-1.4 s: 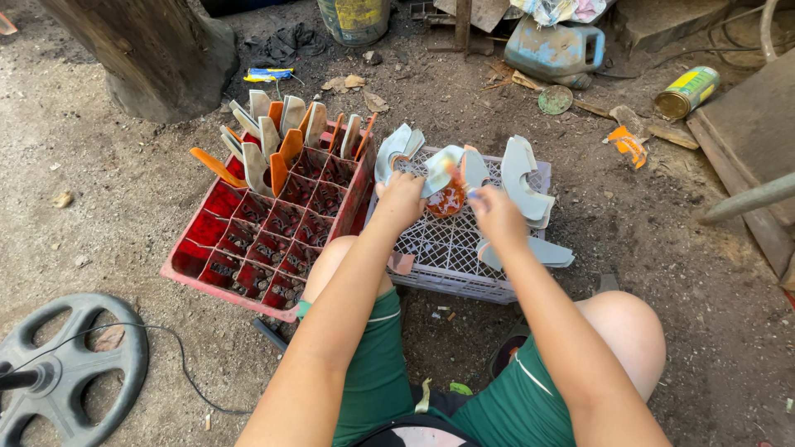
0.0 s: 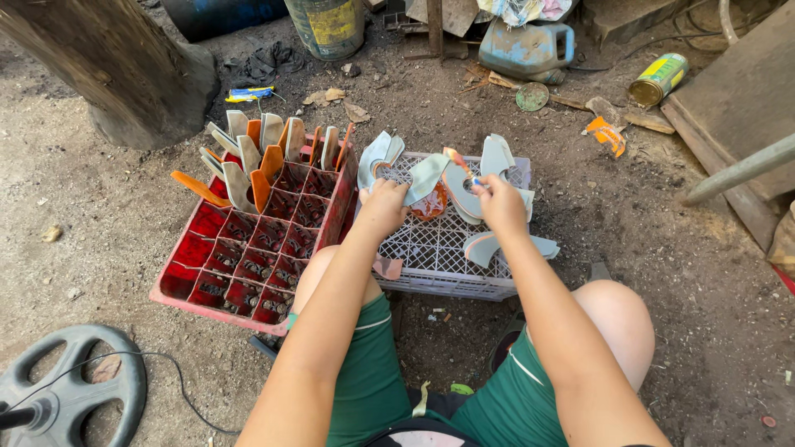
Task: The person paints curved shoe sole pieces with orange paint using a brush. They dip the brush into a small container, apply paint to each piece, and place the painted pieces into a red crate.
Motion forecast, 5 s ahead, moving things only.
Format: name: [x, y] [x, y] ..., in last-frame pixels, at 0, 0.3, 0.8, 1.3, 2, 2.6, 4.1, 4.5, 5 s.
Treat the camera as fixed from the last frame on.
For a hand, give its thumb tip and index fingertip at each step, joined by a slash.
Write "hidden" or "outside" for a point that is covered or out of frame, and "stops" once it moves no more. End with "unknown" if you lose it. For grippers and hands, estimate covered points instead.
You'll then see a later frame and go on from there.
pale blue curved sole piece: [424, 178] [415, 165] [412, 169] [419, 168] [424, 170] [399, 172] [409, 174] [405, 177] [399, 172]
blue and white toothbrush with orange stains: [472, 178] [476, 181] [469, 186] [455, 185] [482, 183] [471, 162] [456, 177] [451, 179] [462, 173]
left hand: [405, 212]/[407, 188] [404, 204]/[397, 178] [402, 204]/[395, 181] [410, 204]/[401, 180] [411, 207]/[404, 183] [388, 164]/[401, 181] [394, 170]/[415, 186] [392, 171]/[413, 188] [382, 169]/[404, 183]
right hand: [472, 189]/[478, 186] [482, 191]/[482, 195] [479, 186]/[471, 194] [457, 199]/[462, 192] [480, 191]/[485, 190] [474, 171]/[469, 174] [454, 187]/[458, 183] [462, 185]/[465, 178] [463, 189]/[465, 183]

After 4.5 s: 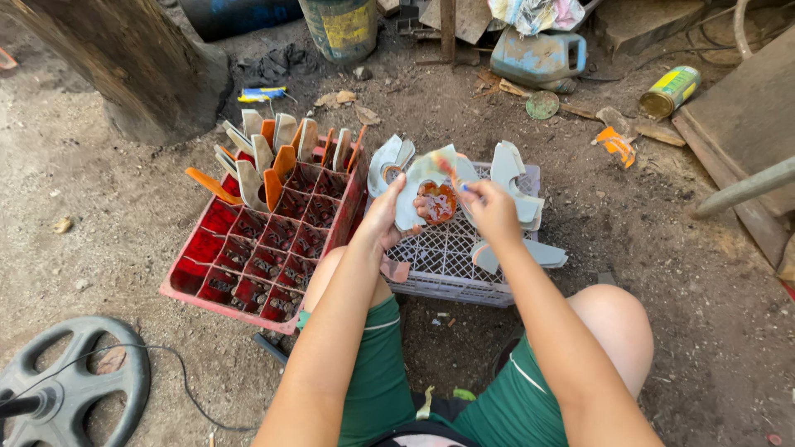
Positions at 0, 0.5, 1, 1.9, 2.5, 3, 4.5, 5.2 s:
pale blue curved sole piece: [415, 181] [409, 176] [407, 176] [419, 183] [396, 168] [410, 175] [409, 165] [461, 143]
blue and white toothbrush with orange stains: [460, 185] [471, 179] [474, 182] [442, 198] [476, 183] [471, 180] [481, 181] [521, 157]
left hand: [402, 175]/[422, 192] [392, 173]/[413, 187] [390, 170]/[413, 185] [399, 173]/[423, 195] [373, 168]/[401, 179] [387, 172]/[415, 187] [394, 171]/[423, 170] [419, 183]/[396, 185]
right hand: [471, 190]/[474, 184] [472, 195]/[474, 189] [474, 193]/[476, 185] [458, 203]/[460, 192] [481, 195]/[484, 187] [473, 188]/[476, 180] [489, 180]/[465, 202] [493, 164]/[493, 172]

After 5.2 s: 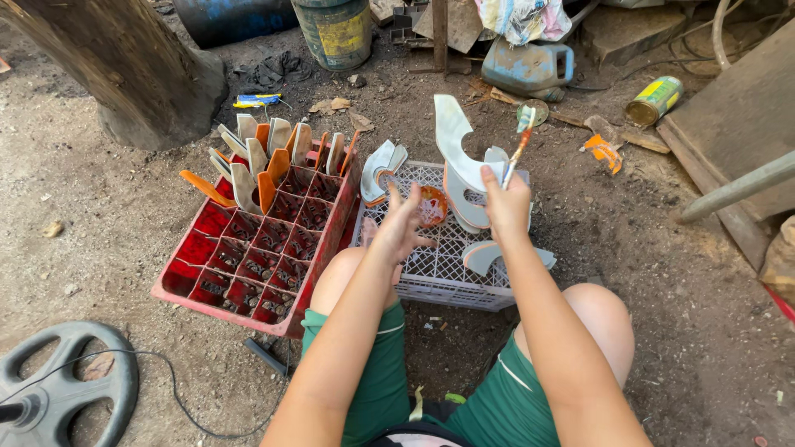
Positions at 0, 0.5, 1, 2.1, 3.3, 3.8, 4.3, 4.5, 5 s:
pale blue curved sole piece: [455, 150] [460, 194] [456, 201] [425, 189] [428, 188] [419, 181] [433, 193] [432, 202] [439, 201]
blue and white toothbrush with orange stains: [512, 165] [508, 164] [491, 166] [443, 219] [466, 217] [494, 191] [468, 195] [462, 204] [476, 196]
left hand: [413, 188]/[390, 190] [429, 236]/[462, 166] [421, 229]/[431, 201] [401, 214]/[402, 206] [399, 204]/[402, 200] [388, 202]/[392, 195] [402, 213]/[410, 199] [399, 217]/[411, 201] [390, 221]/[407, 205]
right hand: [485, 172]/[485, 179] [487, 173]/[487, 186] [480, 173]/[474, 190] [451, 223]/[452, 213] [474, 218]/[470, 216] [502, 190]/[490, 186] [472, 208]/[472, 198] [476, 208]/[476, 199] [483, 210]/[481, 199]

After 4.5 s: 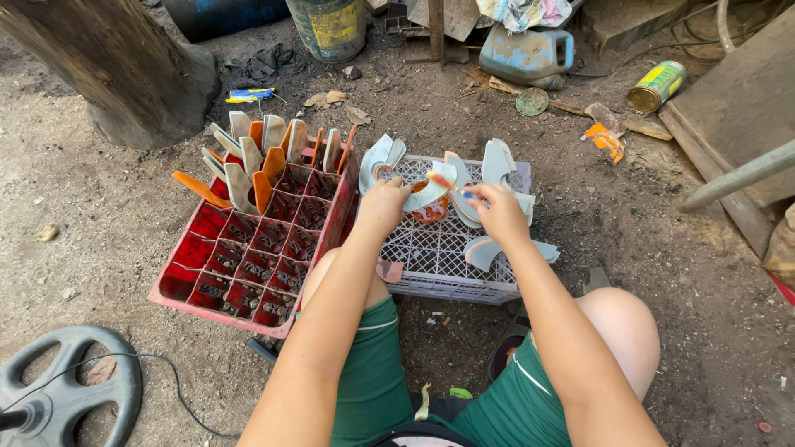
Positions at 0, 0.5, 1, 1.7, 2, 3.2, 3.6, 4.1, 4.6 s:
pale blue curved sole piece: [430, 191] [437, 189] [425, 183] [423, 183] [423, 184] [416, 172] [387, 180] [409, 212] [409, 183]
blue and white toothbrush with orange stains: [461, 192] [475, 184] [474, 181] [466, 183] [455, 197] [461, 191] [467, 167] [456, 179] [478, 185]
left hand: [396, 207]/[409, 191] [387, 211]/[405, 195] [396, 212]/[401, 193] [394, 209]/[400, 191] [390, 209]/[401, 190] [395, 210]/[395, 187] [392, 188]/[386, 187] [396, 214]/[417, 207] [397, 184]/[418, 183]
right hand: [476, 196]/[475, 186] [482, 198]/[480, 187] [479, 193]/[477, 183] [472, 198]/[469, 189] [471, 200]/[470, 191] [465, 194]/[465, 188] [471, 178]/[469, 170] [462, 191]/[462, 185] [485, 193]/[480, 185]

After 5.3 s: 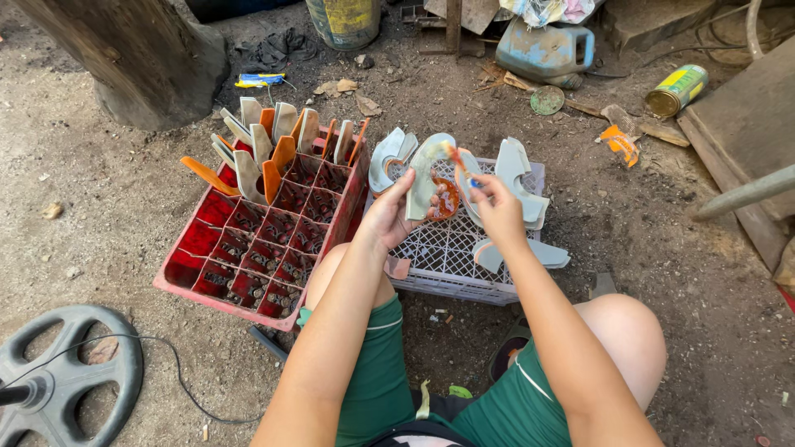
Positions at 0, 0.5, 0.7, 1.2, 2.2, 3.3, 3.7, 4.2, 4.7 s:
blue and white toothbrush with orange stains: [471, 179] [458, 189] [469, 180] [492, 179] [494, 173] [476, 183] [489, 180] [467, 186] [492, 182]
right hand: [472, 193]/[472, 178] [467, 192]/[469, 182] [469, 193]/[470, 181] [486, 192]/[489, 182] [489, 188]/[491, 176] [480, 195]/[480, 183] [485, 195]/[487, 179] [482, 190]/[483, 177] [490, 190]/[491, 178]

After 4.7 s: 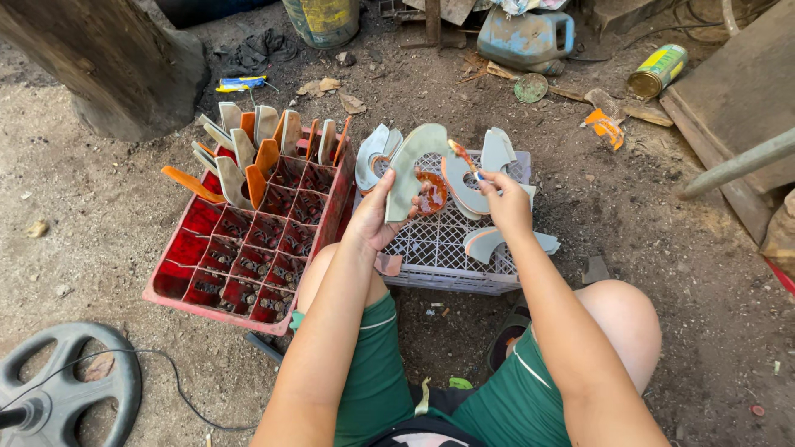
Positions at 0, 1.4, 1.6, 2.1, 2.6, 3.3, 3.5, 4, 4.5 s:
pale blue curved sole piece: [407, 165] [360, 163] [349, 158] [296, 155] [287, 159] [277, 160] stops
blue and white toothbrush with orange stains: [477, 174] [438, 206] [438, 206] [438, 206] [438, 206] [438, 206] [438, 206] [438, 206] [449, 210]
pink patterned curved sole piece: [386, 263] [386, 263] [386, 263] [386, 263] [386, 263] [386, 263] [386, 263] [386, 263] [367, 246]
left hand: [391, 171]/[413, 173] [353, 169]/[359, 154] [336, 166]/[347, 147] [284, 161]/[319, 145] [284, 202]/[273, 190] [287, 185]/[271, 172] [291, 185]/[274, 170] [418, 181]/[417, 163] [399, 264]/[371, 276]
right hand: [476, 182]/[477, 170] [411, 178]/[415, 159] [366, 157]/[372, 140] [298, 139]/[305, 130] [279, 150]/[291, 137] [259, 148]/[272, 126] [263, 129]/[271, 113] [468, 194]/[469, 182] [451, 225]/[456, 213]

